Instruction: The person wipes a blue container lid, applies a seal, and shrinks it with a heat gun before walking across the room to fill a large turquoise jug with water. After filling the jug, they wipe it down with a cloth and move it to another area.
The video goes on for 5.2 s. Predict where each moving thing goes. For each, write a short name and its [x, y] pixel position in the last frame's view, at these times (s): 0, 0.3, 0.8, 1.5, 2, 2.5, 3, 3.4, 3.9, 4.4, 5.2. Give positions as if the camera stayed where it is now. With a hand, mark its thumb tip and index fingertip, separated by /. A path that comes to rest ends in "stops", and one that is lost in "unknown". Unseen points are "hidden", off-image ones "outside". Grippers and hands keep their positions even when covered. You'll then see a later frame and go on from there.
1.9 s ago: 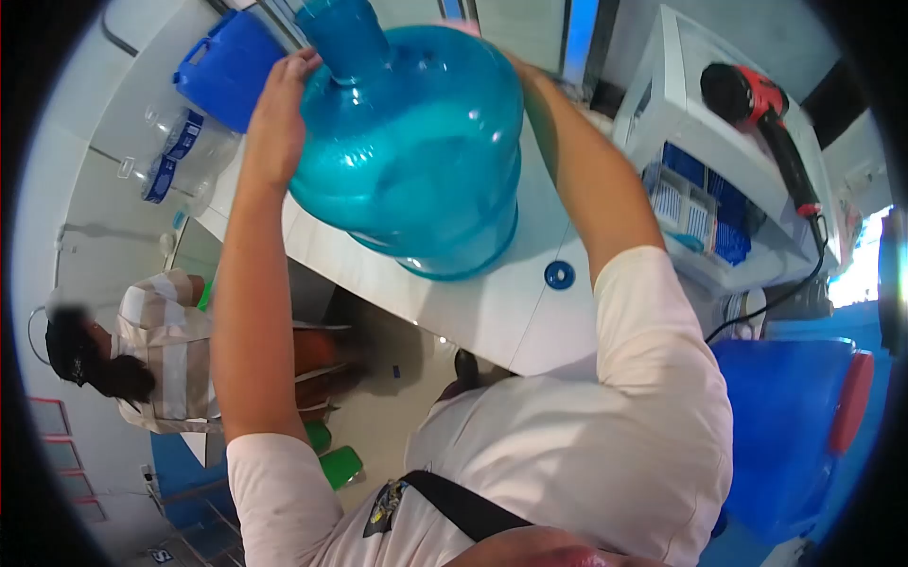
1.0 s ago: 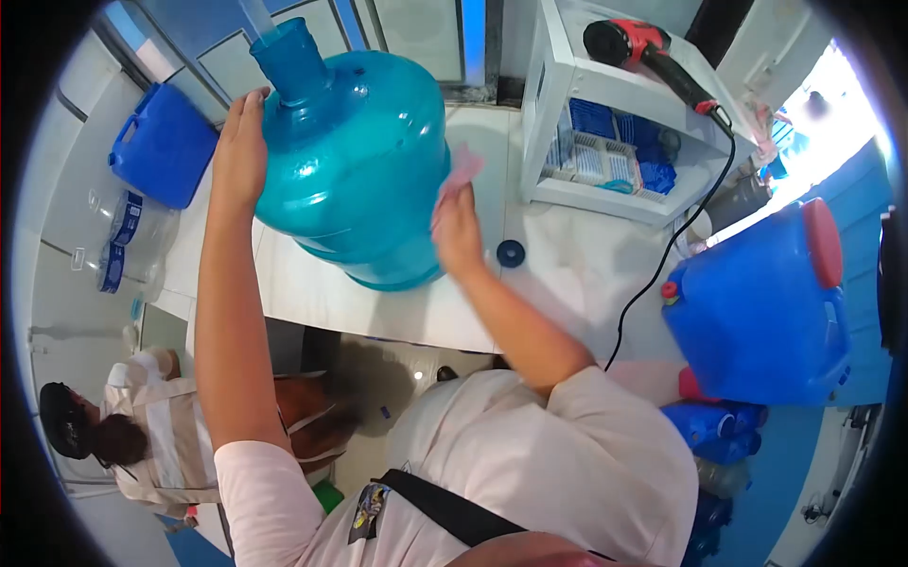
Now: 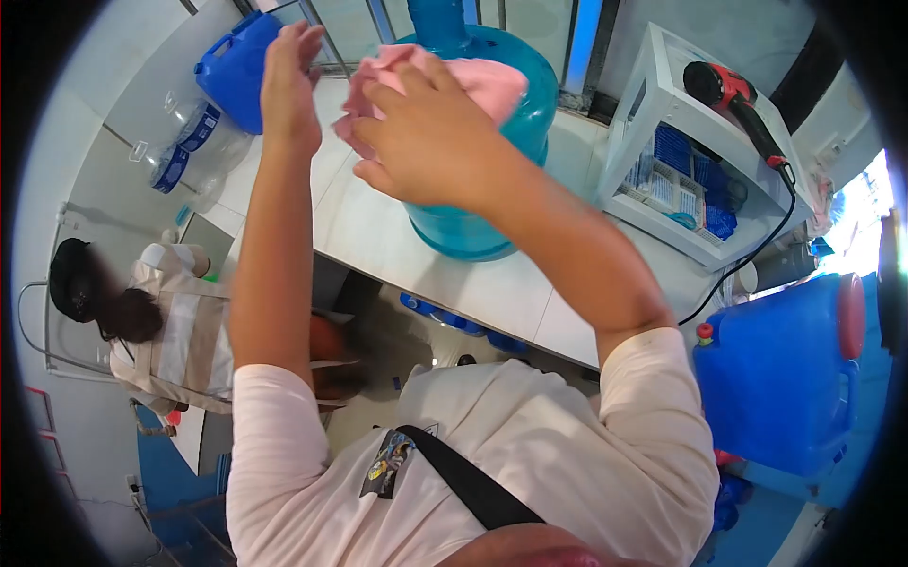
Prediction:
pink cloth: [447, 82] [420, 86] [376, 51] [350, 110] [482, 250] [637, 151] [518, 42] [548, 196] [544, 48] [454, 114] [537, 200]
left hand: [293, 31]/[314, 27] [395, 109]/[379, 75] [380, 86]/[401, 83] [352, 127]/[381, 117] [513, 259]/[505, 235] [458, 59]/[444, 24] [415, 46]/[412, 42] [415, 46]/[411, 43] [414, 43]/[409, 41] [379, 37]/[403, 45] [385, 34]/[402, 43]
right hand: [373, 145]/[364, 111] [486, 65]/[481, 41] [521, 65]/[520, 44] [524, 64]/[519, 44] [548, 97]/[548, 70] [571, 177]/[591, 129] [479, 20]/[461, 26] [513, 175]/[505, 162] [532, 64]/[539, 71] [429, 165]/[428, 132] [511, 190]/[506, 186]

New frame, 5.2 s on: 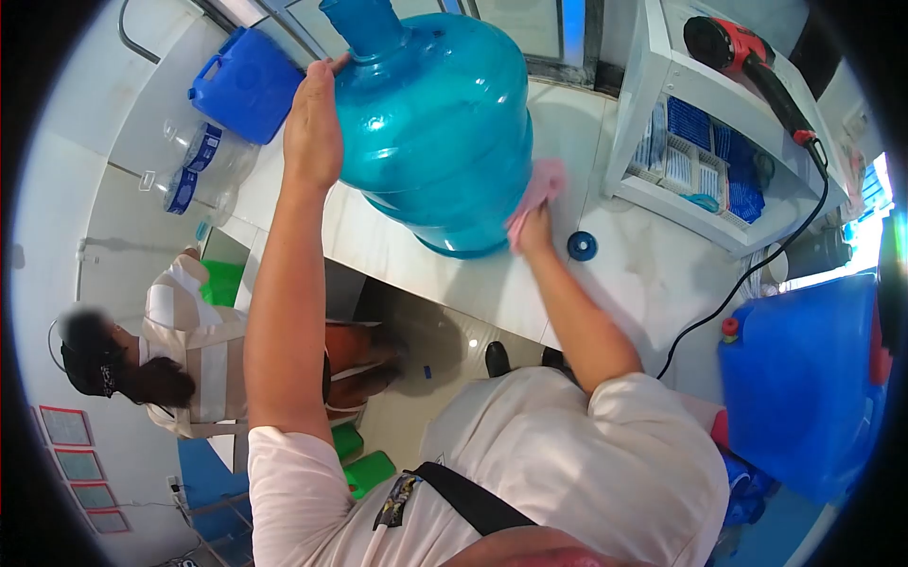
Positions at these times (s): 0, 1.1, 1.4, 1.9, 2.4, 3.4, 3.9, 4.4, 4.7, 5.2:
pink cloth: [539, 191] [441, 212] [529, 175] [521, 216] [499, 194] [410, 115] [395, 120] [353, 191] [404, 246] [383, 225]
left hand: [309, 65]/[344, 59] [271, 72]/[350, 60] [286, 81]/[344, 57] [290, 75]/[346, 58] [301, 77]/[339, 60] [209, 107]/[255, 72] [366, 144]/[346, 99] [365, 125]/[384, 115] [373, 219]/[374, 189] [377, 186]/[374, 171]
right hand: [509, 184]/[506, 178] [432, 248]/[410, 231] [494, 189]/[494, 172] [478, 227]/[478, 218] [411, 8]/[407, 16] [339, 191]/[327, 136] [499, 220]/[507, 154] [466, 228]/[536, 156] [503, 190]/[542, 148] [513, 68]/[496, 81]

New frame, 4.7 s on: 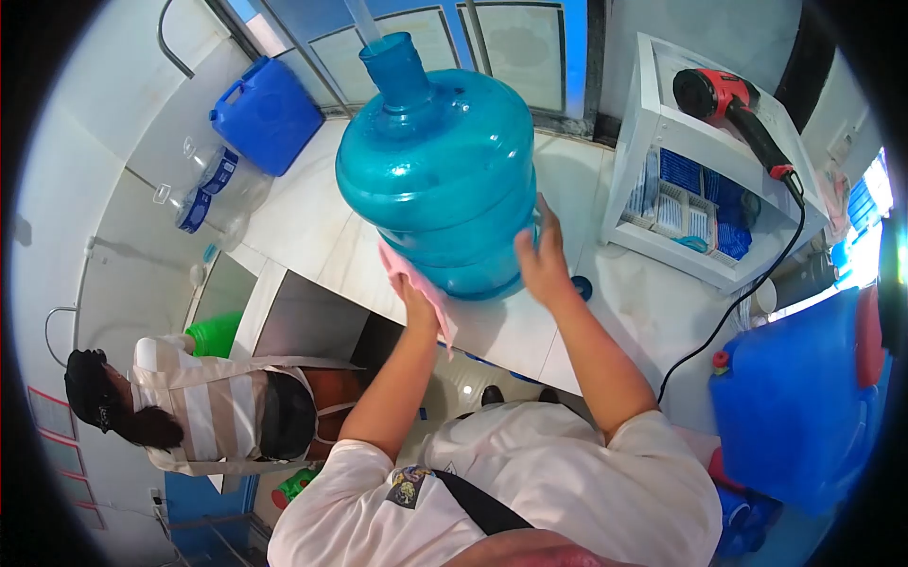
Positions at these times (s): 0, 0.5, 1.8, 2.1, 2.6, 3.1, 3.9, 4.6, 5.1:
pink cloth: [416, 283] [395, 263] [482, 317] [508, 315] [497, 140] [522, 210] [545, 217] [529, 286] [642, 297]
left hand: [390, 255]/[390, 228] [392, 226]/[388, 212] [507, 348]/[497, 344] [519, 360]/[525, 323] [377, 123]/[364, 104] [386, 130]/[378, 110] [368, 142]/[376, 120] [521, 301]/[528, 274] [626, 298]/[644, 280]
right hand: [510, 235]/[545, 197] [520, 122]/[504, 134] [516, 313]/[495, 310] [534, 281]/[504, 259] [459, 89]/[452, 80] [486, 220]/[478, 206] [542, 201]/[540, 199] [542, 339]/[544, 323] [628, 455]/[637, 442]

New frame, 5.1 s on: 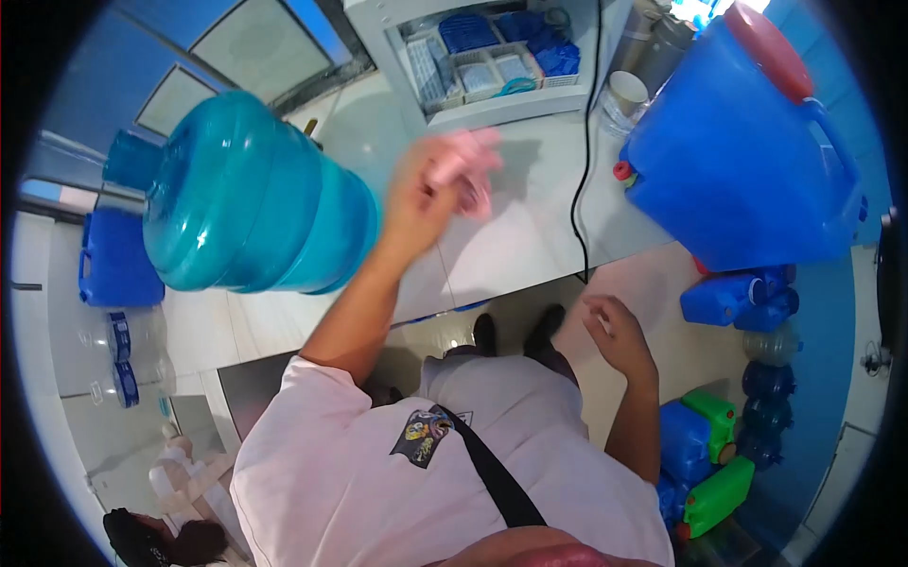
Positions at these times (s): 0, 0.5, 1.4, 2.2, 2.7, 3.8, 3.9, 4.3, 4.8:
pink cloth: [465, 167] outside hidden hidden hidden hidden hidden hidden hidden
pink jerrycan: [701, 265] [701, 265] [701, 265] [701, 265] [741, 236] [746, 180] [747, 166] [726, 107] [705, 73]
left hand: [451, 180]/[454, 150] outside [752, 282]/[743, 273] [720, 211]/[711, 205] [715, 192]/[702, 190] [655, 93]/[642, 95] [649, 69]/[637, 70] [642, 3]/[633, 3] outside
right hand: [589, 318]/[588, 300] [620, 450]/[619, 455] [724, 365]/[719, 367] [753, 272]/[752, 274] [744, 235]/[741, 243] [746, 191]/[746, 195] [744, 174]/[744, 178] [726, 111]/[726, 118] [707, 77]/[710, 83]

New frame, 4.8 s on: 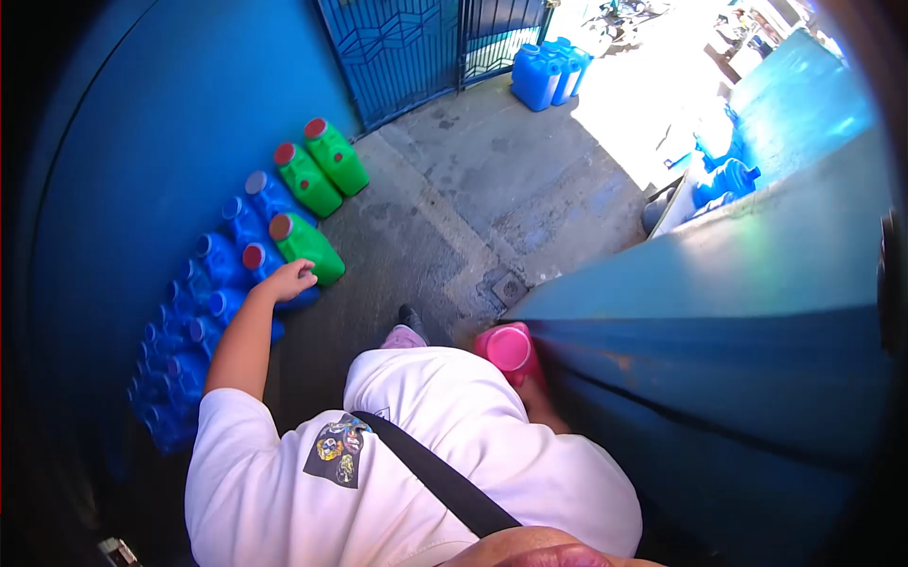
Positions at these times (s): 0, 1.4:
pink jerrycan: [508, 354] [437, 120]
left hand: [313, 280]/[310, 267] [347, 144]/[343, 147]
right hand: [507, 382]/[517, 374] [431, 113]/[436, 113]

